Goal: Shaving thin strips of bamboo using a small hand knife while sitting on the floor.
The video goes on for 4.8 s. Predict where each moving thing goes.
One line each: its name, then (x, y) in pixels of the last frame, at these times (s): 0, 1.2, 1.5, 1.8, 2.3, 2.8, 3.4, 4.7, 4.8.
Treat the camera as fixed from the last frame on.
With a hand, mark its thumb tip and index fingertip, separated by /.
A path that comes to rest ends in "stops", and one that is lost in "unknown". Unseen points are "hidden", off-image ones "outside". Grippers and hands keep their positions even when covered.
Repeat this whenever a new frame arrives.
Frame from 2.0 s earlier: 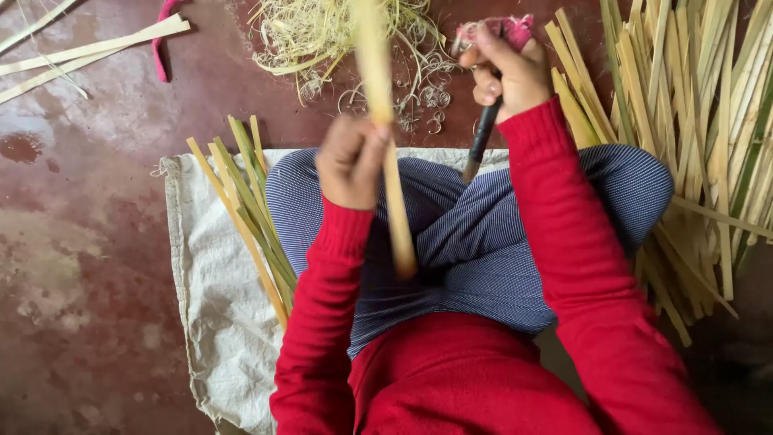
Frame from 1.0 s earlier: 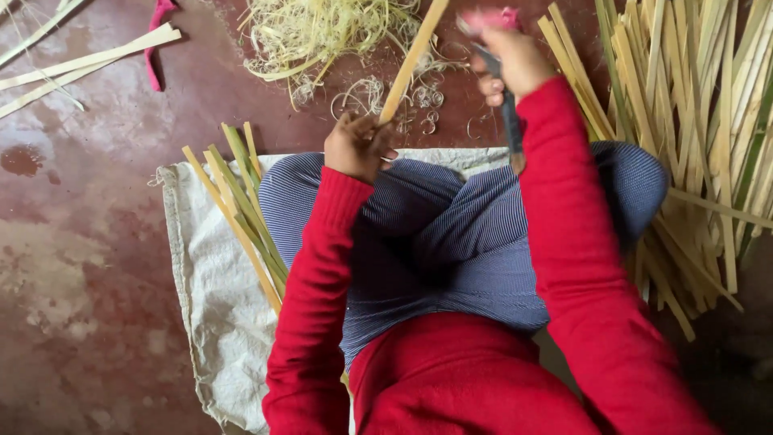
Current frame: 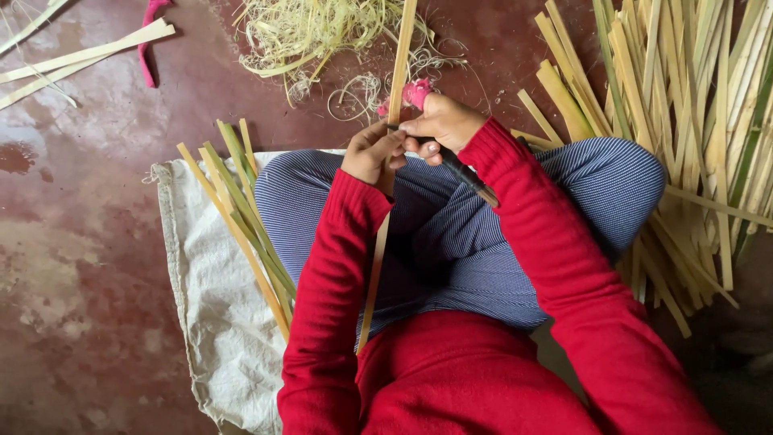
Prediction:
thin pale bamboo strip: (391, 135) (400, 130) (400, 131) (407, 135) (389, 139) stops
small black-handled knife: (449, 160) (457, 148) (463, 144) (478, 120) (446, 157) (451, 148) (452, 151) (463, 142) (448, 159)
left hand: (402, 131)/(407, 120) (408, 125)/(407, 141) (412, 125)/(409, 151) (408, 131)/(414, 145) (391, 132)/(398, 114) (402, 124)/(406, 127) (405, 127)/(406, 126) (397, 130)/(398, 121) (392, 130)/(397, 122)
right hand: (402, 124)/(398, 123) (411, 114)/(411, 125) (419, 104)/(418, 101) (445, 75)/(444, 75) (399, 123)/(396, 114) (411, 111)/(411, 117) (409, 117)/(406, 117) (428, 94)/(416, 86) (408, 123)/(391, 110)

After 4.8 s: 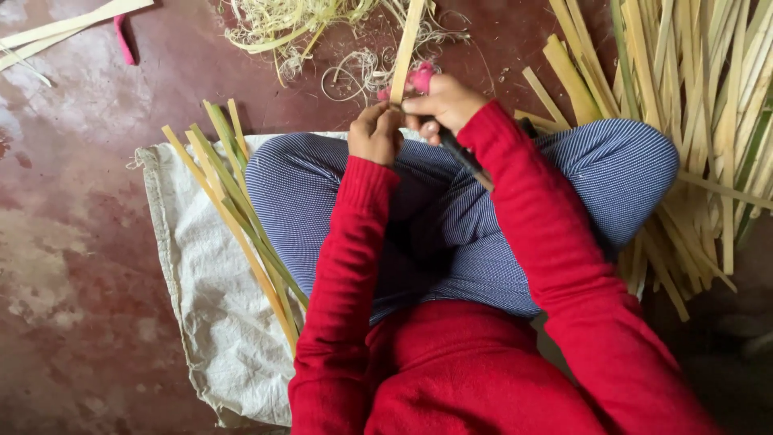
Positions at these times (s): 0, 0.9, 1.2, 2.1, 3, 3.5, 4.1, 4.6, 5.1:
thin pale bamboo strip: (391, 121) (398, 124) (397, 134) (392, 128) (399, 146) (389, 128) (395, 127) (398, 124) (402, 147)
small black-handled knife: (449, 143) (463, 116) (467, 104) (456, 115) (466, 111) (446, 142) (450, 140) (454, 139) (474, 108)
left hand: (389, 112)/(395, 103) (401, 119)/(402, 121) (402, 136)/(403, 139) (394, 130)/(396, 133) (397, 148)/(405, 143) (394, 117)/(401, 121) (407, 120)/(409, 125) (400, 118)/(405, 130) (405, 147)/(412, 162)
right hand: (408, 104)/(389, 90) (426, 71)/(419, 66) (440, 57)/(437, 53) (417, 81)/(409, 77) (436, 66)/(429, 61) (399, 112)/(401, 106) (405, 111)/(403, 109) (410, 102)/(397, 98) (435, 67)/(418, 61)

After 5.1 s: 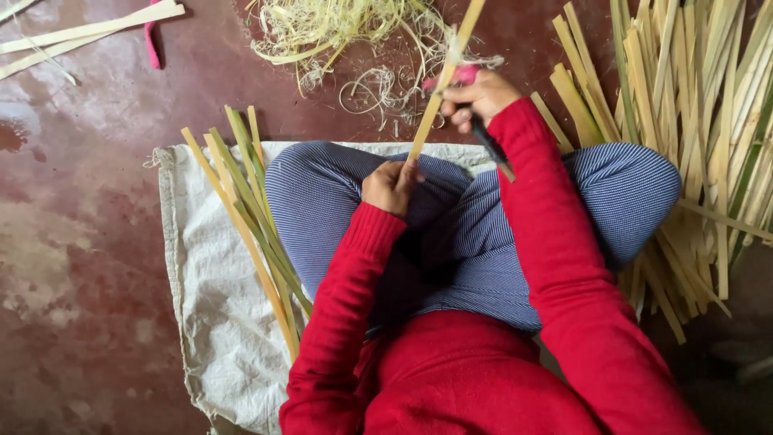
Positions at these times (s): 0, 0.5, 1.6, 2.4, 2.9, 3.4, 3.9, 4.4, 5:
thin pale bamboo strip: (409, 164) (398, 154) (394, 149) (392, 157) (395, 186) (387, 229) (411, 108) (417, 110) (396, 126)
small black-handled knife: (479, 130) (460, 156) (450, 166) (446, 170) (474, 136) (469, 145) (457, 154) stops
left hand: (412, 164)/(418, 179) (398, 150)/(406, 149) (396, 137)/(403, 147) (393, 150)/(396, 157) (398, 183)/(397, 187) (409, 186)/(398, 186) (412, 129)/(413, 128) (419, 123)/(414, 133) (399, 127)/(397, 130)
right hand: (445, 90)/(429, 84) (419, 120)/(414, 110) (405, 132)/(413, 135) (404, 139)/(416, 129) (441, 96)/(431, 89) (436, 104)/(428, 96) (423, 120)/(417, 113) (426, 115)/(428, 118) (427, 101)/(431, 102)

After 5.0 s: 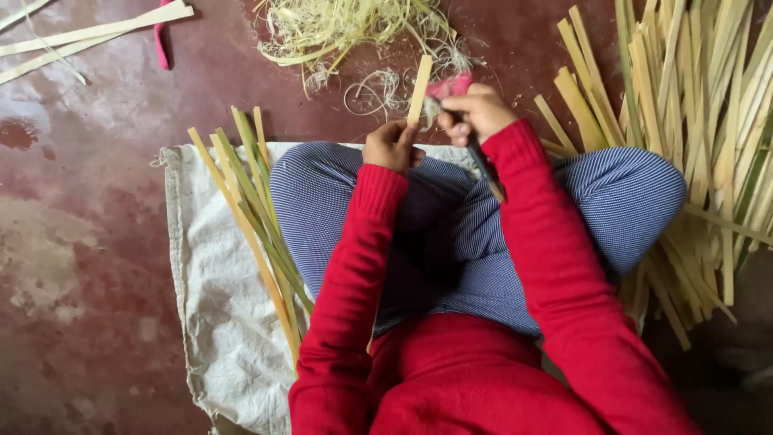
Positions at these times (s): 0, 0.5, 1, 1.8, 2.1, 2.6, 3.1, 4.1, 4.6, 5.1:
thin pale bamboo strip: (411, 123) (416, 136) (421, 186) (411, 178) (406, 190) (403, 188) (428, 158) (415, 163) (426, 149) (436, 132)
small black-handled knife: (475, 150) (474, 146) (534, 97) (489, 132) (506, 118) (536, 103) (514, 110) (502, 132) (486, 139) (477, 149)
left hand: (413, 125)/(412, 127) (417, 134)/(423, 144) (424, 183)/(426, 192) (412, 172)/(416, 182) (411, 192)/(411, 199) (405, 190)/(408, 196) (425, 174)/(427, 181) (423, 134)/(429, 137) (431, 137)/(431, 123) (437, 135)/(438, 135)
right hand: (443, 99)/(447, 100) (437, 110)/(432, 111) (510, 48)/(502, 27) (454, 93)/(458, 90) (476, 76)/(470, 66) (524, 26)/(501, 33) (499, 31)/(519, 35) (483, 80)/(484, 77) (468, 86)/(472, 87) (454, 96)/(460, 98)

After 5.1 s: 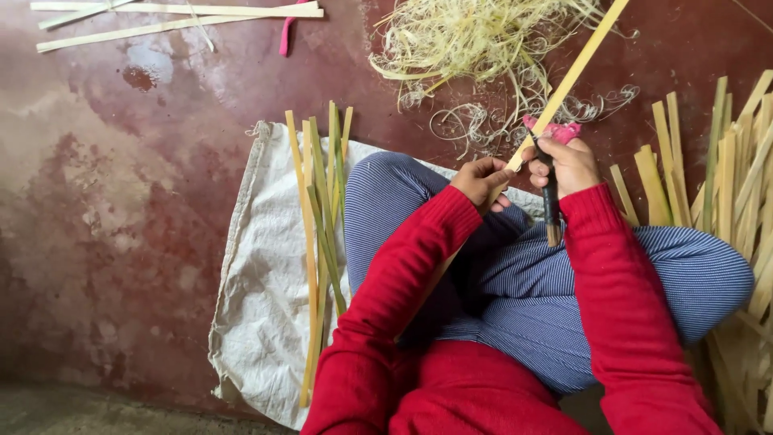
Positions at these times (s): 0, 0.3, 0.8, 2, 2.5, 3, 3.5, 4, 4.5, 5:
thin pale bamboo strip: (512, 167) (513, 164) (494, 167) (498, 165) (500, 172) (485, 170) (492, 172) stops
small black-handled knife: (550, 191) (549, 190) (542, 197) (547, 198) (569, 181) (539, 202) (543, 203) (548, 202) (560, 192) (542, 202)
left hand: (511, 170)/(511, 171) (513, 164)/(509, 182) (501, 164)/(506, 153) (512, 167)/(504, 179) (507, 172)/(509, 165) (491, 160)/(495, 153) (498, 167)/(497, 163) (511, 163)/(501, 171) (502, 165)/(513, 164) (502, 166)/(505, 172)
right hand: (541, 138)/(546, 141) (542, 136)/(547, 142) (526, 157)/(527, 152) (516, 160)/(521, 161) (553, 133)/(555, 133) (517, 157)/(514, 144) (509, 162)/(513, 158) (519, 161)/(523, 162) (542, 142)/(529, 134) (512, 160)/(513, 160)

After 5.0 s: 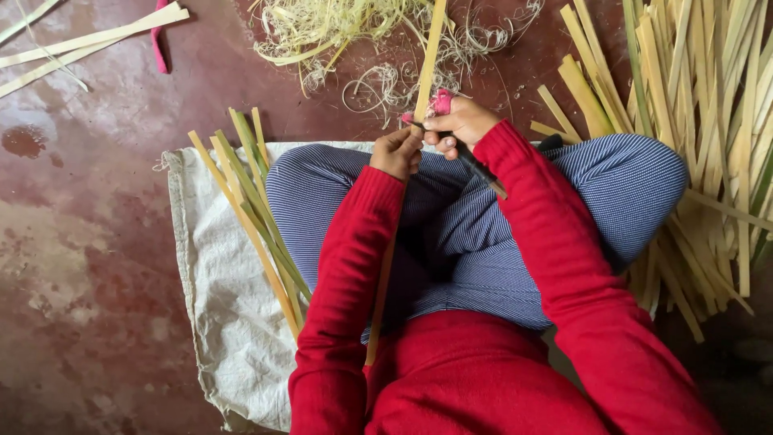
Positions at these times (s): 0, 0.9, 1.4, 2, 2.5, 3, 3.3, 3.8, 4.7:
thin pale bamboo strip: (414, 138) (414, 143) (410, 143) (412, 143) (414, 136) (409, 141) (386, 171) (398, 148) (381, 207)
small black-handled knife: (466, 156) (473, 148) (465, 161) (465, 161) (467, 154) (482, 135) (475, 131) (462, 146) (506, 107)
left hand: (418, 130)/(424, 135) (422, 132)/(424, 135) (420, 136)/(421, 141) (417, 132)/(422, 146) (422, 124)/(423, 143) (414, 133)/(416, 152) (391, 166)/(390, 169) (408, 142)/(404, 140) (384, 207)/(388, 208)
right hand: (424, 122)/(425, 122) (438, 107)/(437, 104) (421, 127)/(414, 117) (421, 126)/(422, 124) (429, 118)/(426, 115) (448, 92)/(449, 89) (446, 87)/(445, 85) (423, 109)/(431, 112) (478, 49)/(476, 47)

